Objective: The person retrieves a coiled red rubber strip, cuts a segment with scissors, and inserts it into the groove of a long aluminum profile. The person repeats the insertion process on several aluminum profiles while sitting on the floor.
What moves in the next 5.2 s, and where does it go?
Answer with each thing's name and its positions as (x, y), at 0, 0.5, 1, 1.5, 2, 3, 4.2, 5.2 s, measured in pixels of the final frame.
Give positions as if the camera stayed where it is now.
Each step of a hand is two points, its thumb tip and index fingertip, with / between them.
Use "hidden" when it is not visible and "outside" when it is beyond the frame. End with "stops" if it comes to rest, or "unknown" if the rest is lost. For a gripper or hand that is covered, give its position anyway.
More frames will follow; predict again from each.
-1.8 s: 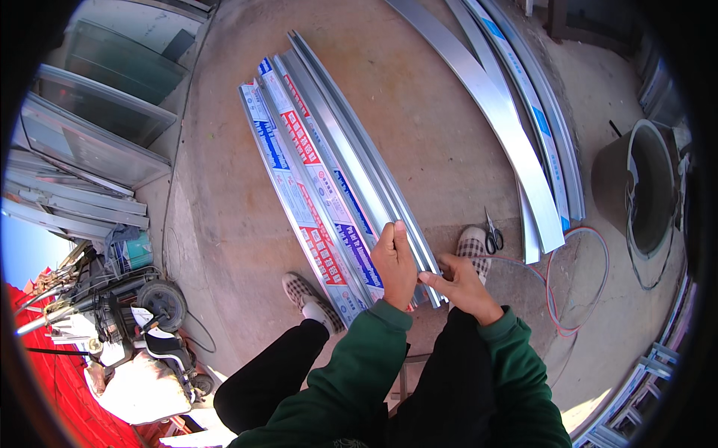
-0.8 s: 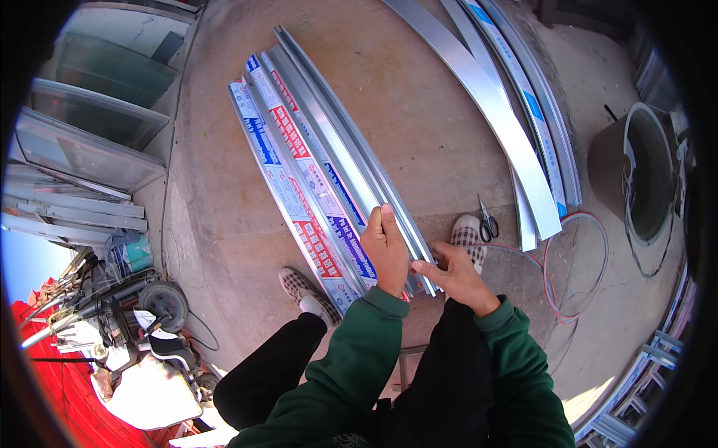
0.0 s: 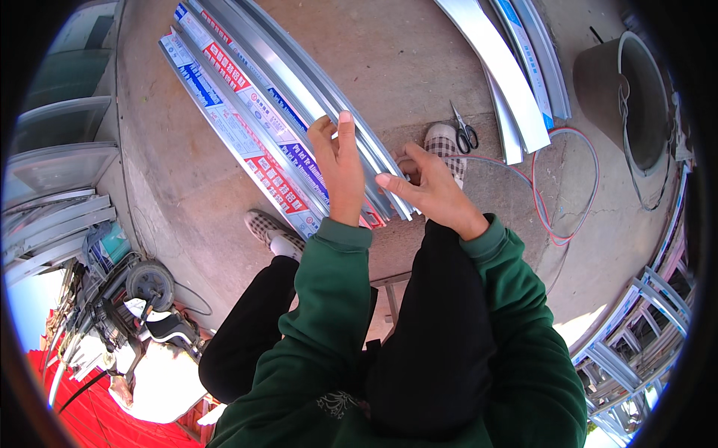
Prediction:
plain silver aluminum profile: (311, 76) (313, 80) (317, 80) (339, 75) (322, 43) (298, 30) stops
blue-tipped aluminum profile with printed film: (258, 108) (258, 108) (258, 108) (258, 108) (258, 108) (260, 105) (244, 117) (243, 105)
red and grey sealing strip: (535, 185) (535, 185) (535, 185) (541, 182) (590, 154) (586, 146) (565, 143) (584, 120)
left hand: (337, 114)/(349, 127) (338, 114)/(357, 120) (347, 115)/(359, 119) (360, 97)/(365, 107) (397, 141)/(389, 117) (315, 148)/(288, 137) (296, 153)/(288, 133) (291, 112)/(315, 107)
right hand: (383, 175)/(395, 178) (392, 175)/(402, 184) (390, 169)/(397, 176) (397, 161)/(405, 167) (425, 150)/(425, 143) (470, 177)/(459, 184) (365, 166)/(368, 153) (412, 143)/(401, 119)

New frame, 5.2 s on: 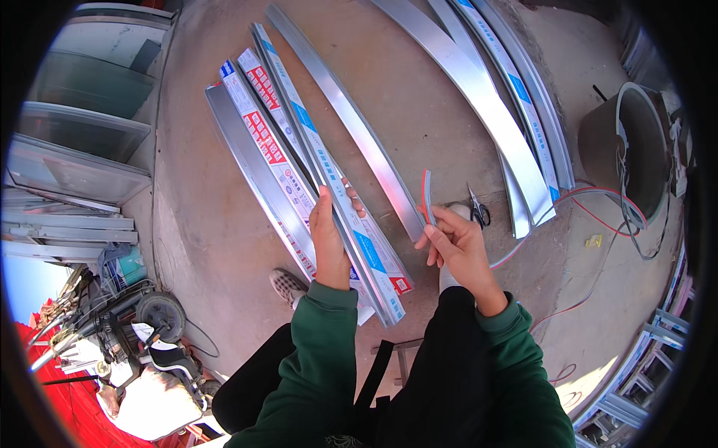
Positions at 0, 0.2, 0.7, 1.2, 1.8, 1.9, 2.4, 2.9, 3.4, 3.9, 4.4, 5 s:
aluminum profile with light blue film: (322, 170) (301, 167) (279, 180) (276, 180) (276, 182) (276, 182) (279, 183) (277, 181) (276, 186) (298, 189) (306, 193) (307, 162)
red and grey sealing strip: (583, 189) (562, 198) (564, 194) (564, 190) (564, 189) (564, 189) (566, 189) (565, 178) (571, 183) (590, 209) (586, 215) (575, 241)
left hand: (328, 189)/(348, 185) (286, 166)/(319, 156) (245, 167)/(274, 155) (246, 168)/(271, 159) (247, 169)/(272, 164) (246, 170)/(272, 164) (252, 170)/(277, 165) (259, 166)/(279, 167) (254, 176)/(274, 171) (274, 183)/(295, 171) (292, 183)/(308, 174) (318, 172)/(338, 175)
right hand: (430, 225)/(422, 202) (425, 262)/(413, 256) (413, 301)/(409, 292) (410, 302)/(408, 293) (413, 303)/(411, 292) (412, 302)/(410, 291) (415, 301)/(414, 295) (426, 294)/(421, 285) (433, 275)/(433, 277) (431, 280)/(431, 285) (447, 293)/(447, 297) (458, 302)/(456, 304)

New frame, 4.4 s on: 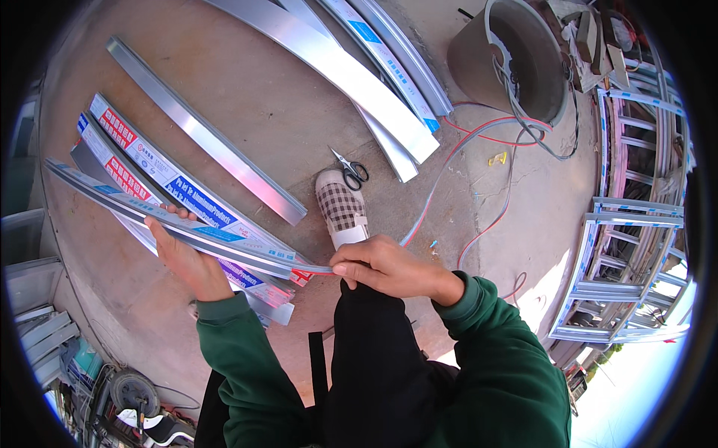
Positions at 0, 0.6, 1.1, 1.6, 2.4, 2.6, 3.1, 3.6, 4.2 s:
aluminum profile with light blue film: (168, 224) (158, 193) (192, 166) (191, 177) (164, 191) (157, 188) (143, 187) (152, 177) (153, 169)
red and grey sealing strip: (471, 134) (479, 161) (482, 181) (479, 180) (472, 182) (473, 185) (478, 168) (467, 162) (467, 158)
left hand: (151, 221)/(165, 204) (168, 199)/(189, 194) (194, 164)/(216, 159) (173, 172)/(195, 164) (150, 190)/(170, 178) (152, 190)/(172, 180) (155, 191)/(174, 185) (167, 187)/(184, 177) (179, 182)/(197, 177)
right hand: (337, 271)/(341, 274) (357, 273)/(357, 275) (360, 272)/(362, 274) (350, 262)/(352, 268) (349, 262)/(352, 267) (353, 268)/(356, 272) (357, 263)/(355, 268) (349, 259)/(349, 265) (345, 258)/(345, 266)

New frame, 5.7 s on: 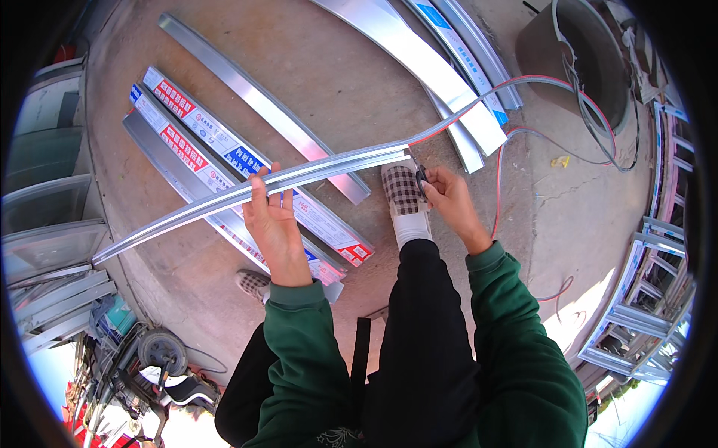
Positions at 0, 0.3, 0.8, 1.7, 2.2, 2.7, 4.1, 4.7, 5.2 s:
aluminum profile with light blue film: (254, 189) (255, 190) (254, 191) (255, 195) (257, 194) (253, 194) (259, 197) (254, 195) (226, 185)
red and grey sealing strip: (527, 78) (530, 77) (545, 91) (548, 103) (535, 202) (512, 198) (509, 200) (523, 223) (536, 246)
black-handled scissors: (420, 175) (418, 187) (422, 175) (433, 161) stops
left hand: (252, 182)/(254, 173) (253, 184)/(258, 174) (252, 186)/(255, 176) (242, 193)/(250, 181) (239, 194)/(250, 180) (224, 196)/(238, 181) (226, 196)/(240, 183) (234, 189)/(245, 181) (233, 178)/(238, 170)
right hand: (417, 185)/(423, 181) (410, 196)/(409, 202) (413, 187)/(423, 191) (518, 125)/(516, 121) (523, 224)/(523, 229) (491, 215)/(477, 211) (473, 218)/(460, 211) (451, 228)/(445, 230) (451, 226)/(446, 229)

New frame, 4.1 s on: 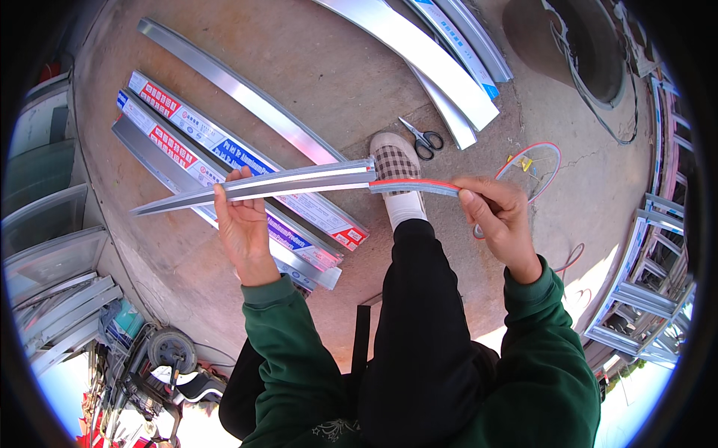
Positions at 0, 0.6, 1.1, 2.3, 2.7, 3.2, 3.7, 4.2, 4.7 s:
aluminum profile with light blue film: (247, 188) (242, 186) (213, 179) (233, 196) (240, 191) (220, 192) (211, 191) (216, 184) (221, 177)
red and grey sealing strip: (499, 174) (519, 198) (536, 219) (494, 180) (497, 183) (493, 163) (491, 162) (480, 164) (482, 167)
left hand: (213, 190)/(228, 176) (221, 182)/(232, 173) (218, 172)/(224, 163) (219, 191)/(228, 183) (229, 187)/(235, 179) (234, 182)/(238, 178) (238, 178)/(244, 176) (255, 171)/(260, 170) (267, 167)/(270, 166)
right hand: (463, 195)/(450, 189) (442, 206)/(436, 209) (443, 205)/(438, 208) (417, 209)/(413, 208) (413, 205)/(410, 207) (431, 200)/(428, 202) (437, 193)/(436, 199) (431, 192)/(430, 198) (427, 194)/(424, 199)

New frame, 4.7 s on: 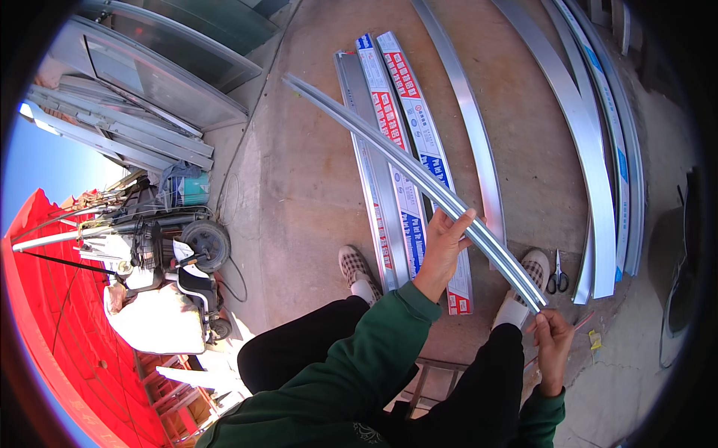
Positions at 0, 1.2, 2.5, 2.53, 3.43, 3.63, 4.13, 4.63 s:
aluminum profile with light blue film: (429, 185) (436, 211) (436, 209) (436, 209) (517, 185) (525, 190) (521, 190) (516, 186)
red and grey sealing strip: (579, 325) (532, 362) (565, 339) (565, 340) (594, 328) stops
black-handled scissors: (558, 276) (554, 273) (539, 289) (539, 289) (562, 283) stops
left hand: (470, 212)/(468, 211) (446, 211)/(448, 208) (438, 201)/(438, 196) (437, 201)/(438, 196) (529, 197)/(524, 195) (534, 193)/(526, 193) (530, 188)/(523, 188) (521, 184)/(518, 188)
right hand: (540, 317)/(535, 318) (553, 284)/(561, 283) (529, 287)/(523, 306) (529, 287)/(523, 306) (533, 284)/(528, 297) (523, 277)/(518, 289) (520, 270)/(515, 280) (509, 264)/(499, 269)

